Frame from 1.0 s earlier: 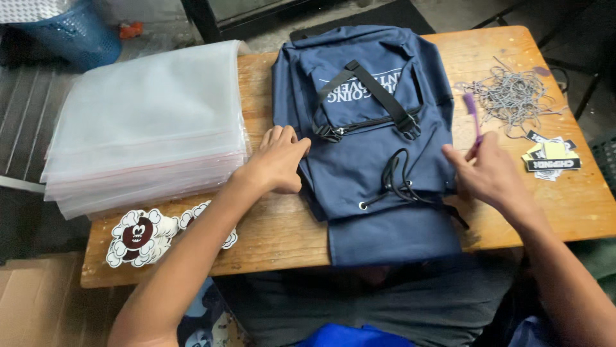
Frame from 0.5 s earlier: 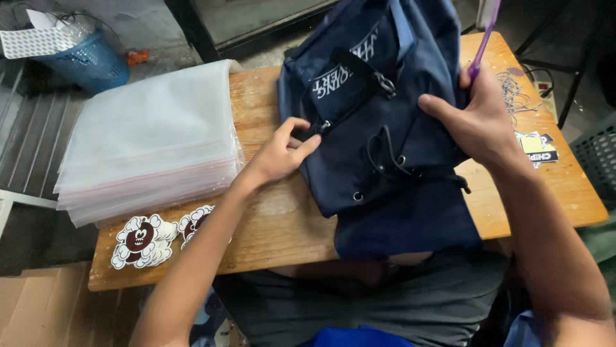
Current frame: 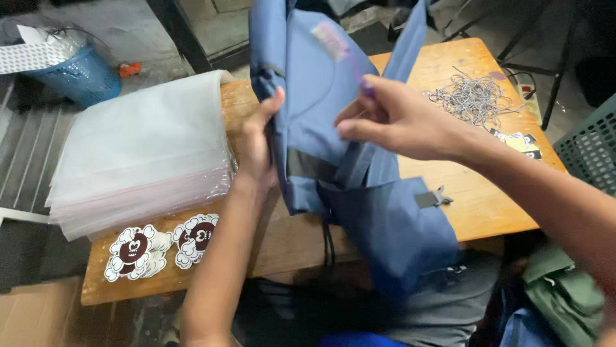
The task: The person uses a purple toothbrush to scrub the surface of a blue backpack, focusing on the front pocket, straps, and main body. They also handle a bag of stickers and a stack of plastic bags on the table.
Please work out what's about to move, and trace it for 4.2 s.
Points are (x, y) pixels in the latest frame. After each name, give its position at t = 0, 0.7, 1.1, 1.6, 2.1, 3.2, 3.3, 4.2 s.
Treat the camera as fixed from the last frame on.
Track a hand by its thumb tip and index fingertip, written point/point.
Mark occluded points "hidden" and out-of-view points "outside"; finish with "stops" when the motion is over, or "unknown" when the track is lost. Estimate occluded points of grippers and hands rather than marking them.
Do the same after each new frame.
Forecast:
blue backpack: (337, 130) (354, 150) (355, 150) (355, 148) (358, 154) (345, 171) (347, 172) (349, 176)
purple toothbrush: (352, 66) (419, 118) (393, 135) (393, 125) (356, 56) (322, 68) (308, 73) (312, 17)
left hand: (282, 93)/(297, 94) (301, 150)/(270, 124) (301, 155)/(270, 133) (304, 155)/(278, 142) (300, 126)/(285, 133) (313, 125)/(294, 89) (316, 121)/(288, 82) (298, 58)/(281, 60)
right hand: (344, 129)/(371, 114) (398, 144)/(429, 139) (383, 170)/(399, 158) (385, 134)/(409, 142) (345, 76)/(356, 75) (301, 103)/(306, 102) (296, 103)/(306, 102) (288, 25)/(314, 44)

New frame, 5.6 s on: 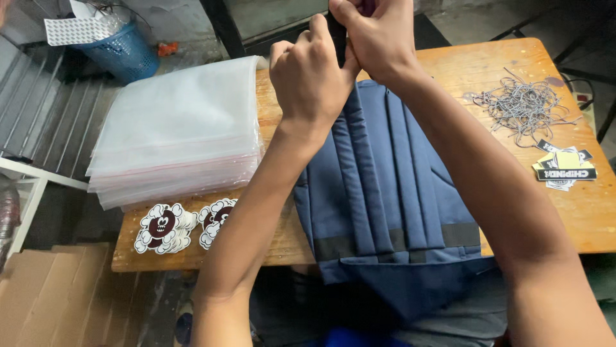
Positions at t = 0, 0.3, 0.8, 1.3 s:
blue backpack: (385, 179) (383, 177) (378, 176) (375, 168)
purple toothbrush: (367, 6) (379, 9) (392, 125) (383, 176)
left hand: (351, 40)/(321, 34) (336, 26)/(312, 34) (339, 138)/(332, 106) (341, 148)/(341, 123)
right hand: outside/(358, 15) (356, 15)/(364, 28) (405, 137)/(400, 129) (397, 176)/(395, 172)

